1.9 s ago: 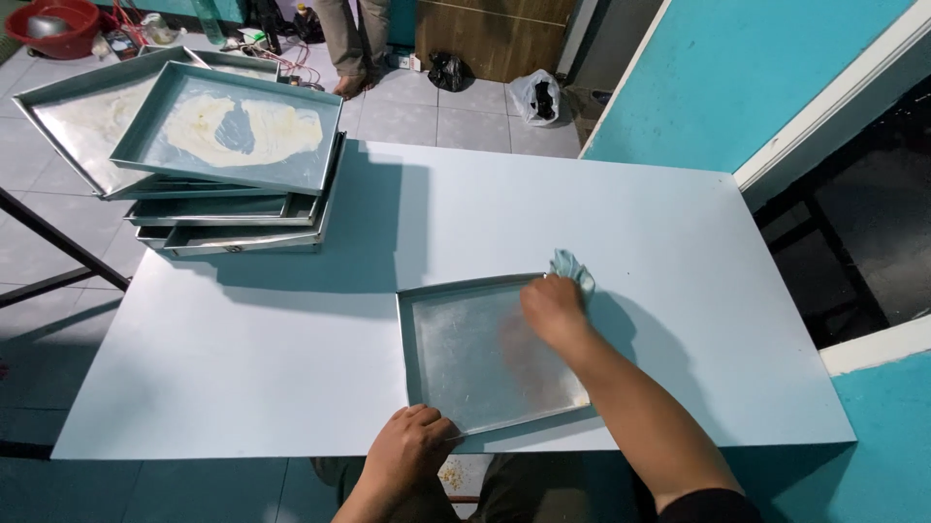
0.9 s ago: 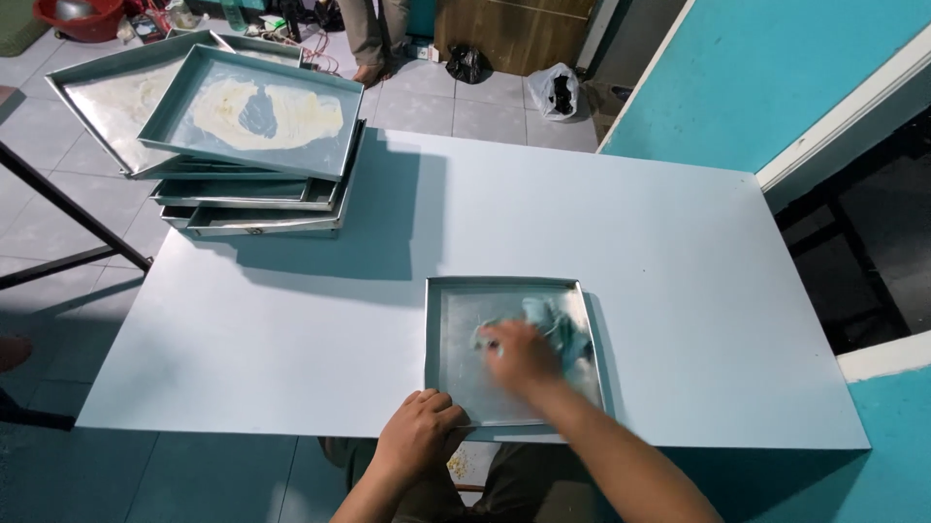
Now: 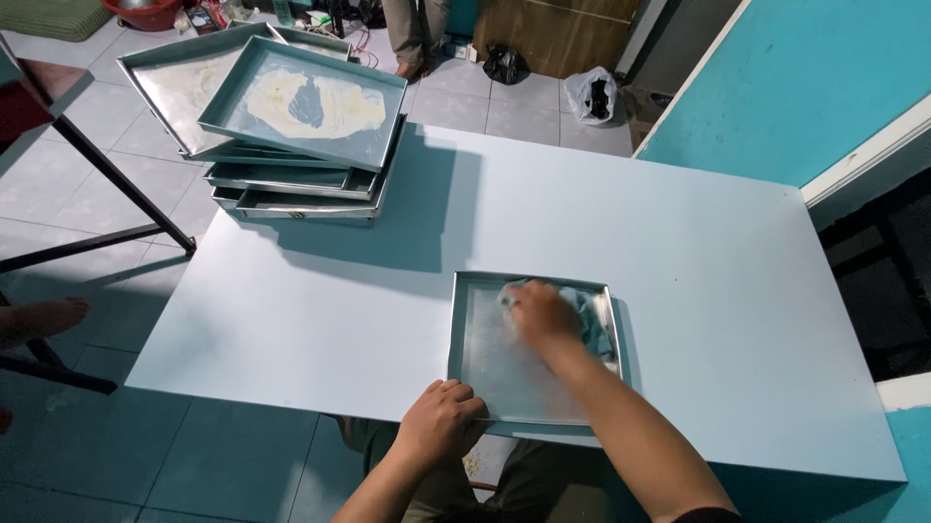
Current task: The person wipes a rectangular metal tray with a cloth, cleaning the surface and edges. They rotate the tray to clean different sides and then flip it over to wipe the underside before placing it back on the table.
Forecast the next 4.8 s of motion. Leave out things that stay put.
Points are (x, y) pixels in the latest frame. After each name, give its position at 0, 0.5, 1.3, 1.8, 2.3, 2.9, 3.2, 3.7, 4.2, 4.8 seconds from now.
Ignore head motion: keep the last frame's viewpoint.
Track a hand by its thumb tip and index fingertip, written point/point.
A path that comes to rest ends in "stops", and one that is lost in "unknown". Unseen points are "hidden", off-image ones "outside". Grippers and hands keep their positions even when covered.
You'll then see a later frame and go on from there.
small rectangular metal tray: (534, 350) (533, 346) (530, 343) (527, 342) (531, 344) (527, 339) (526, 340) (540, 331) (564, 354) (572, 353)
light blue cleaning cloth: (572, 314) (556, 323) (539, 309) (531, 327) (577, 361) (592, 363) (587, 367) (624, 360) (645, 403) (749, 402)
left hand: (482, 420)/(474, 420) (484, 421)/(474, 419) (480, 419)/(469, 419) (483, 413)/(466, 391) (486, 417)/(475, 401) (496, 423)/(475, 386) (454, 352)/(433, 324) (445, 337)/(441, 336) (466, 349)/(453, 316) (463, 333)/(459, 332)
right hand: (520, 302)/(508, 291) (493, 320)/(478, 310) (468, 294)/(453, 282) (469, 349)/(453, 340) (556, 404)/(535, 405) (583, 401)/(577, 363) (585, 391)/(574, 368) (621, 367)/(628, 342) (691, 391)/(681, 364) (787, 410)/(795, 390)

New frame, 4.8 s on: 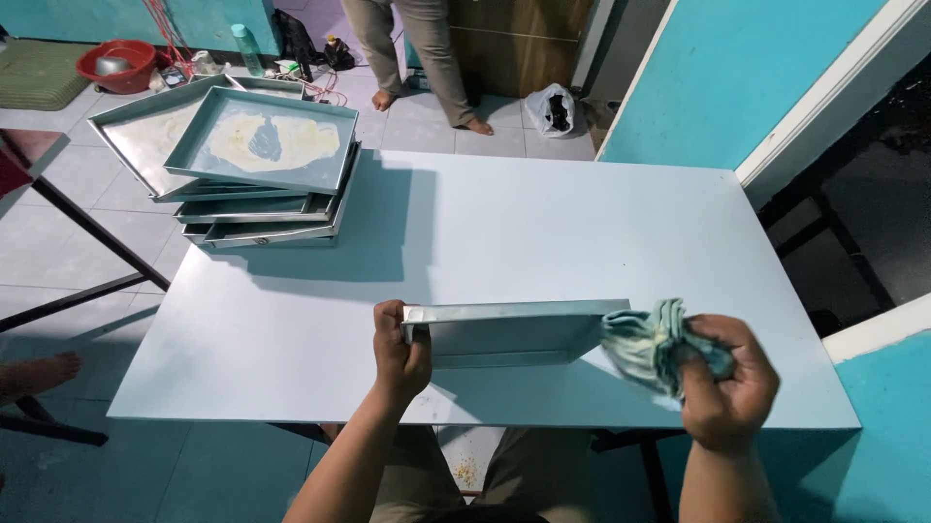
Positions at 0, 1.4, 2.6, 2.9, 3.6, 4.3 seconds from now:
small rectangular metal tray: (514, 331) (530, 332) (531, 359) (533, 352) (534, 341) (552, 328)
light blue cleaning cloth: (658, 349) (489, 314) (666, 361) (605, 342) (464, 357) (648, 343)
left hand: (413, 324)/(409, 324) (435, 332)/(432, 334) (445, 350)/(438, 355) (448, 350)/(440, 353) (445, 349)/(441, 349) (438, 328)/(424, 310)
right hand: (688, 350)/(692, 332) (434, 335)/(415, 323) (645, 371)/(675, 356) (600, 364)/(594, 351) (483, 375)/(465, 335) (652, 316)/(683, 301)

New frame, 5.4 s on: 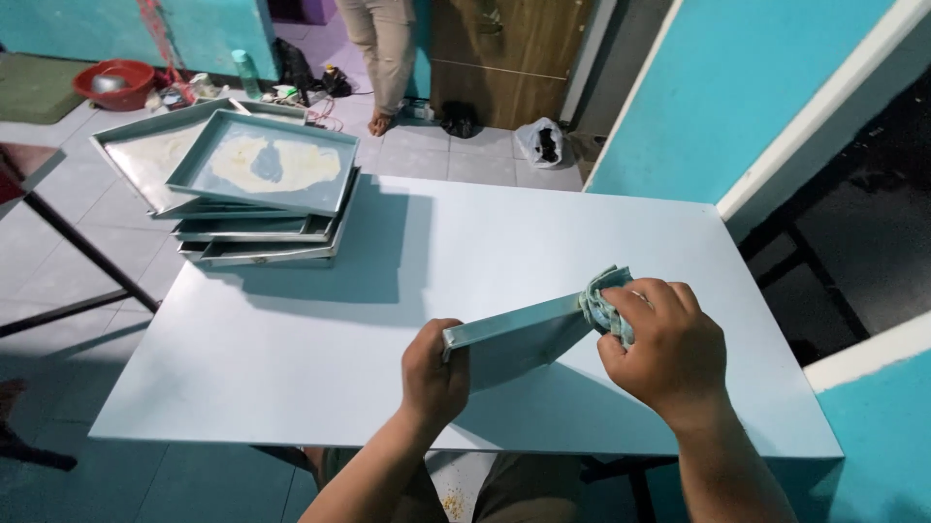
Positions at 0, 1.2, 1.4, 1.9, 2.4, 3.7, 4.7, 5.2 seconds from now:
small rectangular metal tray: (529, 336) (531, 339) (544, 337) (520, 343) (516, 352) (520, 348) (538, 356) (512, 359)
light blue cleaning cloth: (605, 304) (617, 298) (648, 303) (600, 390) (689, 379) (510, 328) (438, 339) (574, 322)
left hand: (457, 339)/(468, 339) (466, 346)/(469, 342) (452, 371)/(448, 356) (415, 329)/(424, 327) (422, 322)/(426, 312) (448, 340)/(432, 334) (447, 353)/(434, 336) (440, 349)/(429, 344)
right hand: (625, 334)/(607, 294) (618, 313)/(625, 297) (640, 310)/(653, 300) (583, 362)/(596, 358) (691, 359)/(706, 351) (505, 349)/(512, 319) (444, 361)/(439, 338) (585, 345)/(578, 323)

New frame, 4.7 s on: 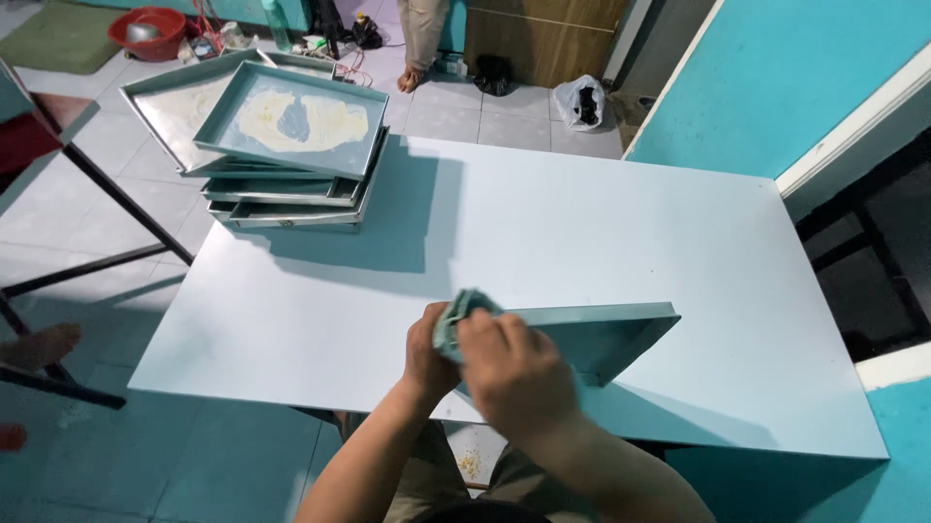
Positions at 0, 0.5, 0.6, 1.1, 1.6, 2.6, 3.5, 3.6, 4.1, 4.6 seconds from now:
small rectangular metal tray: (569, 340) (540, 342) (540, 342) (557, 320) (532, 300) (551, 317) (526, 315) (514, 317) (503, 334) (526, 334)
light blue cleaning cloth: (465, 323) (611, 310) (645, 311) (700, 321) (657, 368) (679, 293) (589, 339) (601, 362) (639, 410) (667, 405)
left hand: (472, 330)/(460, 312) (466, 327)/(455, 321) (467, 328)/(457, 320) (448, 350)/(447, 344) (444, 295)/(446, 298) (461, 329)/(474, 318) (472, 342)/(484, 338) (499, 362)/(514, 355) (557, 416)/(581, 377) (541, 399)/(519, 331)
right hand: (471, 345)/(467, 321) (622, 335)/(617, 311) (659, 341)/(654, 309) (698, 312)/(715, 313) (677, 349)/(692, 332) (678, 297)/(692, 284) (581, 360)/(593, 338) (597, 367)/(612, 345) (687, 369)/(666, 358) (707, 377)/(691, 366)

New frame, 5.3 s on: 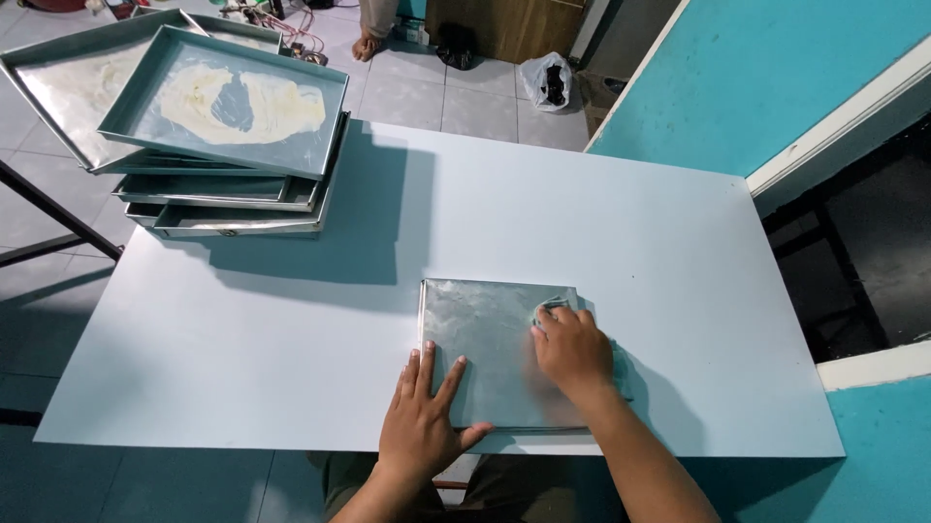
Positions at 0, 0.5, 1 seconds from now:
light blue cleaning cloth: (554, 314) (558, 308) (568, 294)
right hand: (535, 330)/(540, 311) (554, 316)/(553, 300) (562, 305)/(558, 290)

